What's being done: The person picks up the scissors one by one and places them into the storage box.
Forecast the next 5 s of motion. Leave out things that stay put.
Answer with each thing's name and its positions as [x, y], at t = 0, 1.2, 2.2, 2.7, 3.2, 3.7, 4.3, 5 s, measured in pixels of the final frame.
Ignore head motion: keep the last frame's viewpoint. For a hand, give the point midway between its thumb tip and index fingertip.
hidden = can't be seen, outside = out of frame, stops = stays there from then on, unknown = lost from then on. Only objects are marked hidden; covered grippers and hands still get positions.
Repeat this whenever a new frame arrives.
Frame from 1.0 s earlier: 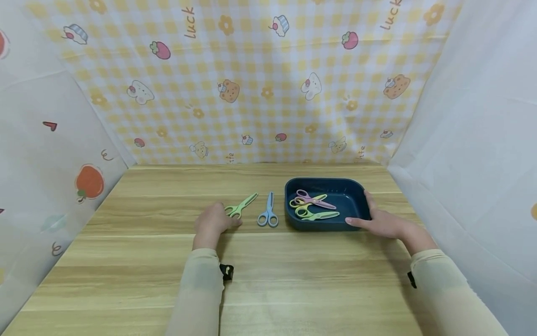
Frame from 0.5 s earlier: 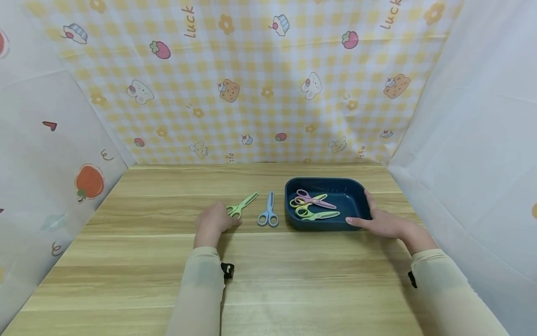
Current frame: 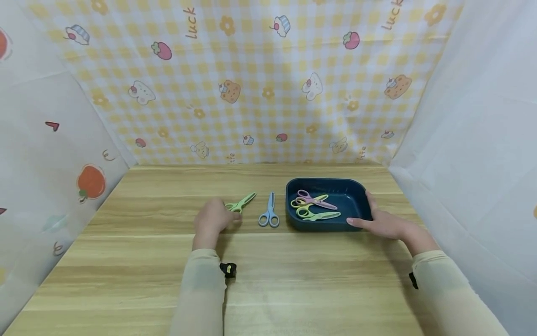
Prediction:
light green scissors: [241, 203] [257, 186] [318, 180] [327, 191] [329, 195] [330, 201] [329, 206] [330, 209]
left hand: [231, 219] [248, 188] [308, 184] [317, 198] [321, 202] [323, 207] [318, 214] [316, 208]

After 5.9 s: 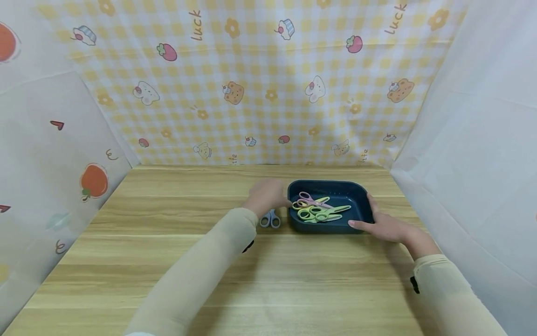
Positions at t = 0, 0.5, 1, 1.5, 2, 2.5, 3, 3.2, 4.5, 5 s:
light blue scissors: [271, 214] [271, 214] [270, 212] [269, 213] [255, 218] [253, 218] [254, 217] [253, 218] [254, 217] [248, 212]
left hand: [283, 205] [270, 215] [263, 224] [253, 223] [235, 222] [241, 219] [241, 219] [241, 220] [241, 219] [237, 216]

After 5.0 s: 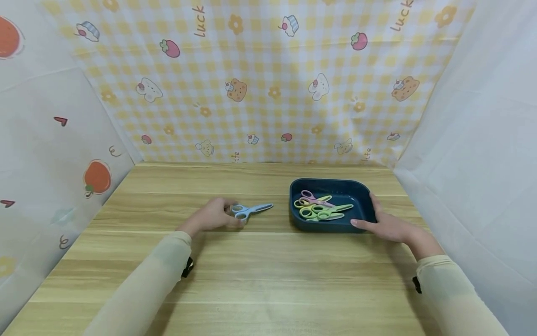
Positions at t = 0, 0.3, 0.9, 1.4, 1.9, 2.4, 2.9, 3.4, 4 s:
light blue scissors: [251, 210] [250, 202] [251, 186] [272, 177] [296, 176] [331, 185] [345, 205] [349, 210] [344, 208]
left hand: [239, 214] [238, 203] [242, 184] [263, 181] [287, 178] [322, 188] [337, 208] [342, 205] [335, 191]

